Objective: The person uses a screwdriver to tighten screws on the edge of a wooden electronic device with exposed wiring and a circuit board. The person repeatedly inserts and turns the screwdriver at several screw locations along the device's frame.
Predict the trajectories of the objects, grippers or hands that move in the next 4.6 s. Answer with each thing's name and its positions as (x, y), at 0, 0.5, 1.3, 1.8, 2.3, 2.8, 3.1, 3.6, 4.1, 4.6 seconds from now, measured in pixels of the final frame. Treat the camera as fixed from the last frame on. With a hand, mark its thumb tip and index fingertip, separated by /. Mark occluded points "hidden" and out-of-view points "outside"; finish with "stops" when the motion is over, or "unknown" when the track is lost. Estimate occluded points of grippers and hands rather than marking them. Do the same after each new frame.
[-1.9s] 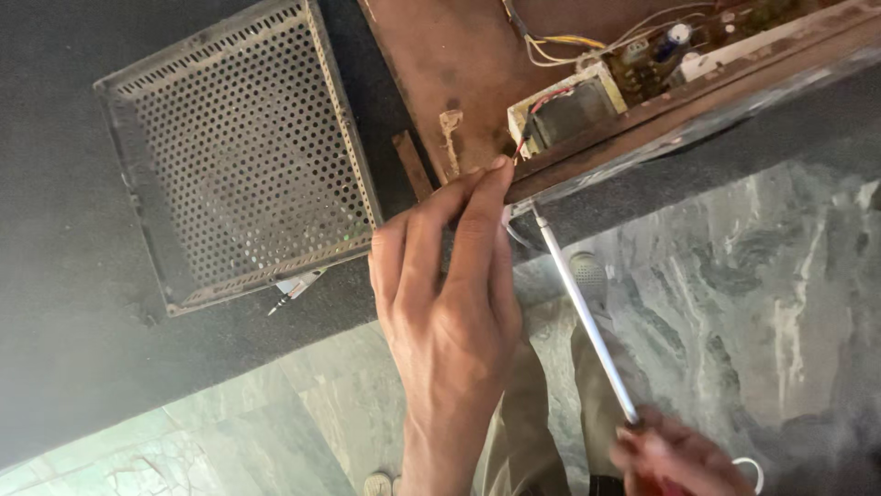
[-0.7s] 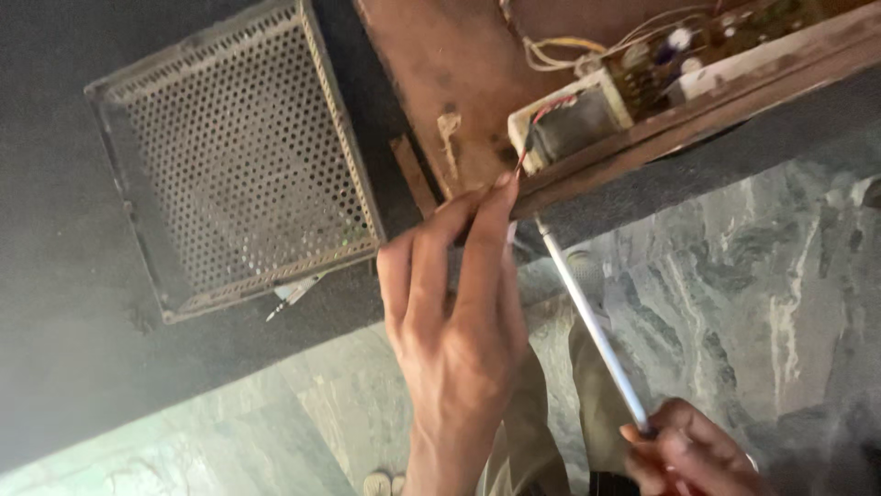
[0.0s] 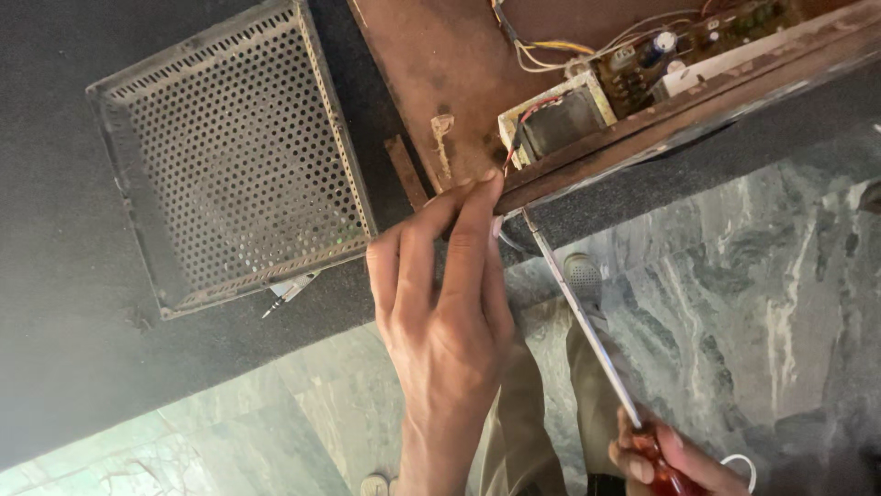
red-handled screwdriver: (610, 369) (594, 361) (604, 364) (667, 351) (663, 351) (725, 327) (776, 324) (778, 328) (799, 311) (780, 325)
wooden device chassis with circuit board: (599, 83) (597, 75) (628, 49) (632, 31) stops
left hand: (483, 234)/(485, 179) (482, 232)/(485, 178) (497, 237)/(503, 184) (554, 203)/(530, 132) (656, 190)/(692, 105) (742, 243)/(710, 211) (793, 227)/(769, 204) (783, 218)/(764, 199) (792, 204)/(775, 184) (784, 210)/(767, 193)
right hand: (658, 433)/(617, 422) (623, 432)/(623, 420) (652, 412)/(613, 432) (695, 414)/(661, 405) (699, 420)/(679, 395) (714, 426)/(711, 390) (748, 417)/(748, 387) (758, 417)/(768, 382) (781, 400)/(790, 364) (761, 417)/(774, 388)

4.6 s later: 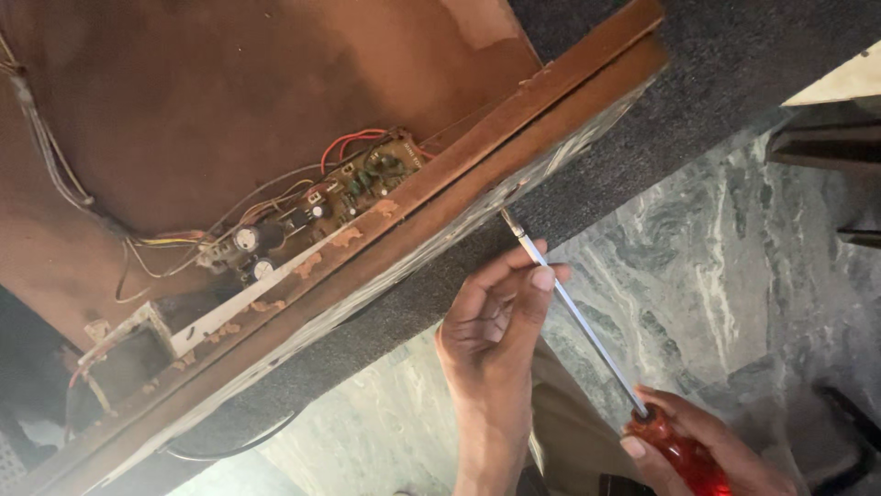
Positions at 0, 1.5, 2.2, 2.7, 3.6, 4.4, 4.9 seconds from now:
wooden device chassis with circuit board: (248, 186) (253, 174) (254, 184) (239, 179) (223, 174) (226, 175) (236, 164)
left hand: (544, 284)/(537, 257) (491, 223)/(425, 160) (484, 210)/(420, 143) (482, 207)/(417, 140) (480, 205)/(421, 137) (486, 209)/(428, 135) (486, 209)/(432, 139)
right hand: (639, 434)/(652, 398) (667, 415)/(636, 414) (641, 434)/(657, 409) (646, 424)/(639, 400) (630, 421)/(615, 382) (631, 388)/(602, 387) (613, 389)/(609, 380)

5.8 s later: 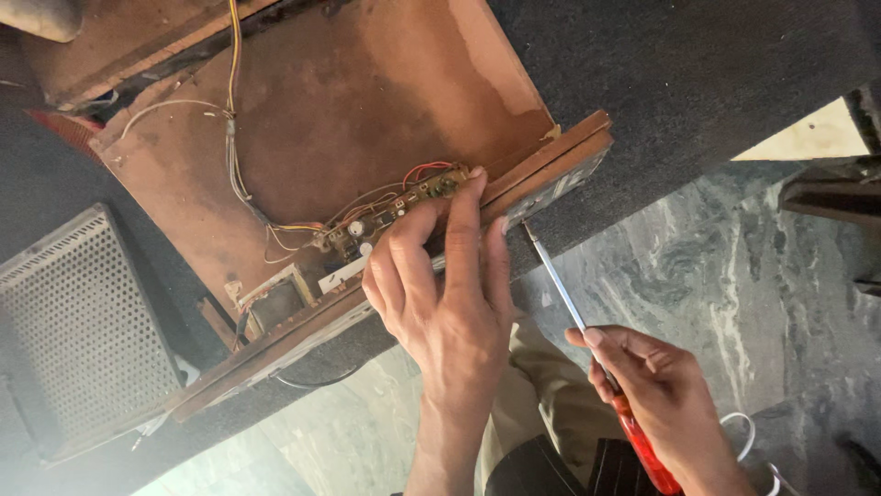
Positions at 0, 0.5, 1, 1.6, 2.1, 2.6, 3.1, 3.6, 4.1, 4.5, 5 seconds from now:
red-handled screwdriver: (599, 355) (593, 348) (597, 365) (606, 367) (616, 351) (621, 350) (630, 351) (635, 346) stops
wooden device chassis with circuit board: (344, 186) (353, 184) (358, 180) stops
left hand: (500, 220)/(472, 176) (506, 224)/(480, 179) (506, 224)/(479, 180) (540, 266)/(524, 249) (532, 221)/(540, 222) (530, 218)/(545, 217) (534, 222)/(547, 220) (539, 223)/(551, 226) (534, 222)/(556, 221) (535, 222)/(548, 217) (544, 220)/(554, 222)
right hand: (596, 344)/(576, 346) (582, 327)/(571, 328) (595, 312)/(581, 329) (608, 297)/(563, 318) (594, 303)/(568, 295) (594, 303)/(567, 299) (603, 297)/(576, 295) (605, 291)/(578, 287) (604, 291)/(582, 284) stops

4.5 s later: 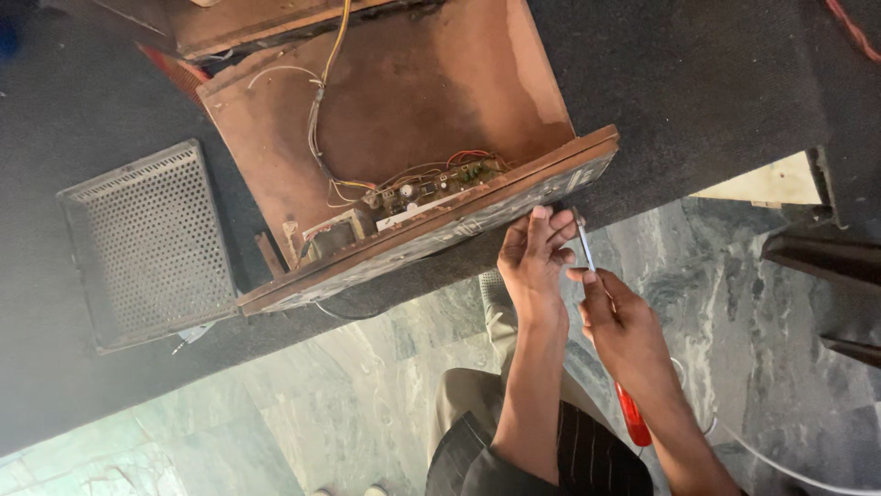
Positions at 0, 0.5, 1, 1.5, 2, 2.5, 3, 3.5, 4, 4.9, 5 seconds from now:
red-handled screwdriver: (608, 328) (609, 326) (606, 329) (611, 332) (618, 334) (620, 335) (613, 332) (497, 399) (390, 398) (392, 391) (393, 383)
left hand: (538, 211)/(549, 212) (546, 212)/(553, 217) (549, 210)/(560, 221) (557, 209)/(565, 219) (548, 214)/(553, 218) (543, 210)/(560, 211) (552, 220)/(575, 214) (412, 306)/(431, 290) (283, 318)/(286, 311) (352, 318)/(353, 305) (354, 315)/(354, 304)
right hand: (588, 279)/(571, 275) (586, 278)/(571, 275) (580, 279)/(570, 277) (584, 283)/(575, 280) (591, 284)/(581, 280) (592, 285)/(582, 281) (584, 284)/(577, 279) (462, 361)/(461, 344) (352, 365)/(356, 357) (378, 350)/(373, 350) (379, 351)/(374, 348)

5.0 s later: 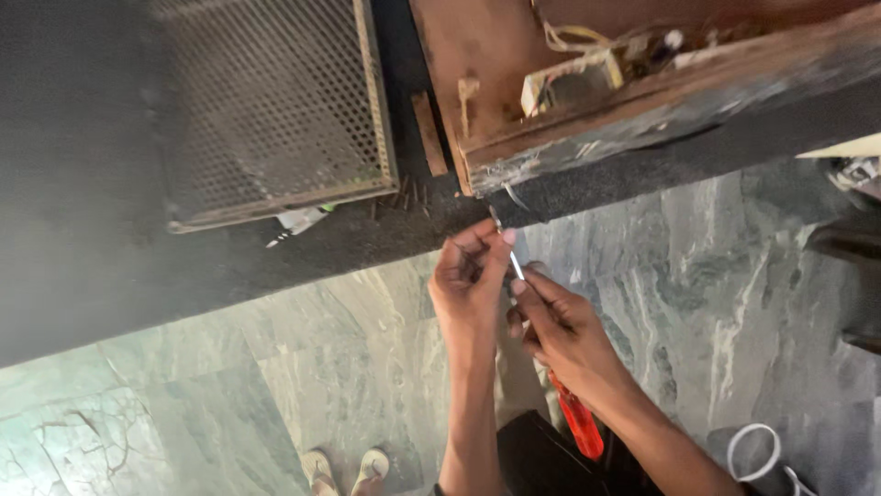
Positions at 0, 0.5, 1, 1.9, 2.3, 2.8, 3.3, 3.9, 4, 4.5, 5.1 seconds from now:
red-handled screwdriver: (544, 333) (526, 321) (526, 319) (524, 322) (519, 323) (518, 324) (518, 325) (525, 324) (523, 322) (536, 320) (526, 321)
left hand: (505, 240)/(495, 228) (486, 235)/(477, 223) (493, 231)/(484, 220) (495, 227)/(490, 220) (497, 224)/(487, 219) (490, 218)/(491, 218) (509, 227)/(503, 234) (504, 234)/(513, 245) stops
right hand: (520, 293)/(500, 291) (513, 298)/(497, 273) (519, 298)/(504, 268) (523, 302)/(509, 272) (525, 304)/(506, 282) (533, 309)/(505, 305) (531, 329)/(524, 326) (542, 314)/(527, 322) (545, 313)/(526, 320) (551, 299)/(536, 307) (546, 307)/(524, 311)

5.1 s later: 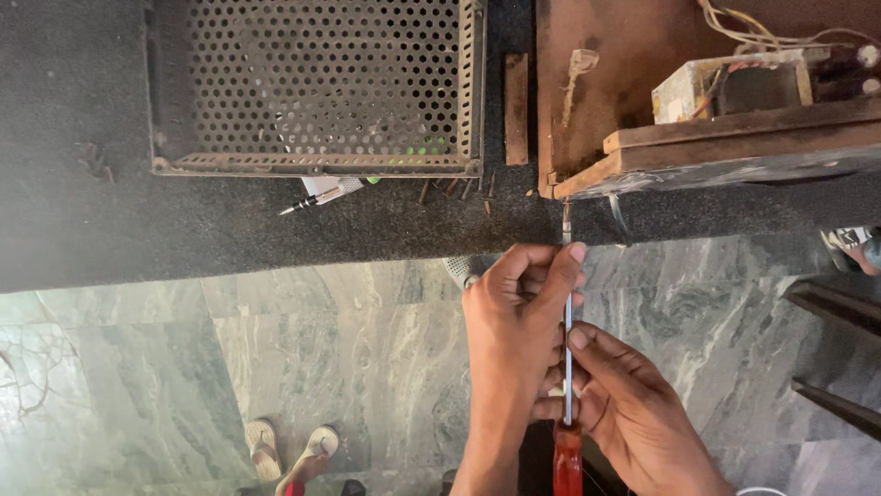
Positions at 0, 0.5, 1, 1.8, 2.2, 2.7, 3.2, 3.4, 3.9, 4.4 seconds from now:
red-handled screwdriver: (569, 361) (568, 367) (542, 360) (541, 352) (545, 357) (561, 360) (611, 380) (623, 376) (611, 369) (606, 378)
left hand: (578, 250)/(572, 266) (592, 306)/(549, 274) (549, 450)/(518, 430) (535, 439)/(543, 411) (537, 450)/(538, 411) (553, 429)/(576, 411) (523, 320)/(506, 283) (555, 220)/(532, 169) (560, 208)/(562, 175) (568, 205)/(567, 163)
right hand: (588, 343)/(559, 342) (577, 331)/(558, 325) (566, 299)/(539, 295) (560, 278)/(544, 268) (564, 275)/(546, 265) (569, 288)/(552, 283) (614, 336)/(573, 340) (621, 328)/(577, 337) (611, 327)/(574, 330) (607, 331)/(572, 331)

